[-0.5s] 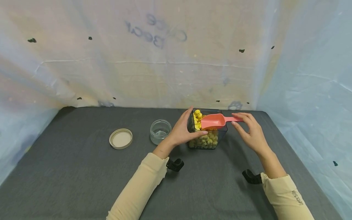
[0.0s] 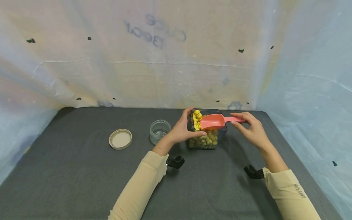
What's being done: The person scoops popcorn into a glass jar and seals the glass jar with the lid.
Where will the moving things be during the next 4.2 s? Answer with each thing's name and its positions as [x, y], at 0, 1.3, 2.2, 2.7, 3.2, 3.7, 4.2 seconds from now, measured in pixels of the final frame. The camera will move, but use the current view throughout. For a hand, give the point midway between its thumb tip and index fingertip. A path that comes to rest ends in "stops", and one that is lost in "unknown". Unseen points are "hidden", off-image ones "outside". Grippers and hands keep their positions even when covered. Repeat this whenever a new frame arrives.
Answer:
pink plastic scoop: [217, 121] [217, 119] [218, 117] [218, 115] stops
right hand: [230, 119] [230, 120] [230, 114] [230, 113] [229, 112] [229, 110] [225, 109]

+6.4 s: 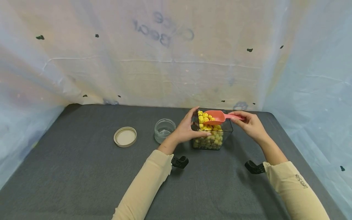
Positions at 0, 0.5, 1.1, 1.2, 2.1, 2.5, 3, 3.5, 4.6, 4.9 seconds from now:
pink plastic scoop: [219, 117] [221, 118] [223, 118] [223, 118] [226, 119] [225, 119] [222, 120] [217, 120] [200, 124] [195, 126]
left hand: [202, 119] [202, 119] [202, 119] [202, 119] [202, 119] [198, 121] [191, 123] [183, 125] [167, 127] [165, 128]
right hand: [228, 117] [230, 118] [234, 119] [234, 119] [238, 121] [238, 122] [236, 123] [232, 124] [216, 128] [211, 131]

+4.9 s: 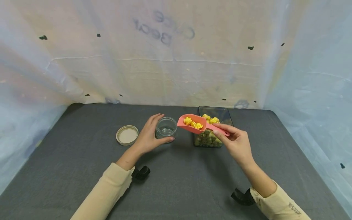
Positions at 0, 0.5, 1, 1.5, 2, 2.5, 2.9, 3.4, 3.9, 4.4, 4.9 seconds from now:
pink plastic scoop: [196, 124] [190, 127] [187, 130] [184, 131] [183, 131] [183, 131] [182, 131] [181, 130] [181, 129] [183, 129] [184, 131]
right hand: [212, 129] [204, 133] [199, 136] [196, 137] [195, 137] [194, 136] [192, 136] [191, 135] [190, 132] [192, 132] [194, 137]

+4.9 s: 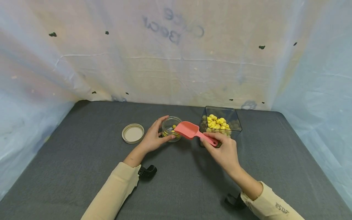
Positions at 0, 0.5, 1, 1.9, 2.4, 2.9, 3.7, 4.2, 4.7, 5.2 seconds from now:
pink plastic scoop: [191, 131] [191, 131] [192, 130] [202, 125] [208, 121] [219, 119] [231, 120] [234, 121] stops
left hand: [169, 126] [169, 126] [169, 126] [179, 121] [184, 120] [190, 119] [202, 119] [206, 117] [208, 116] [209, 116]
right hand: [200, 138] [201, 140] [202, 138] [214, 133] [222, 130] [233, 129] [246, 129] [248, 127] [250, 126] [250, 124]

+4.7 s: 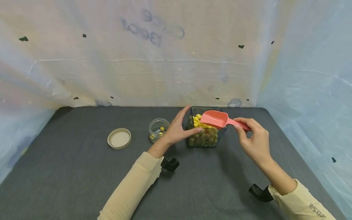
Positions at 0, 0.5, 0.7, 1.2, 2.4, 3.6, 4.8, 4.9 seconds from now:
pink plastic scoop: [218, 120] [219, 120] [219, 120] [219, 120] [217, 120] [211, 122] [215, 118] [215, 118]
right hand: [233, 123] [234, 122] [234, 121] [232, 121] [229, 119] [220, 121] [227, 118] [227, 118]

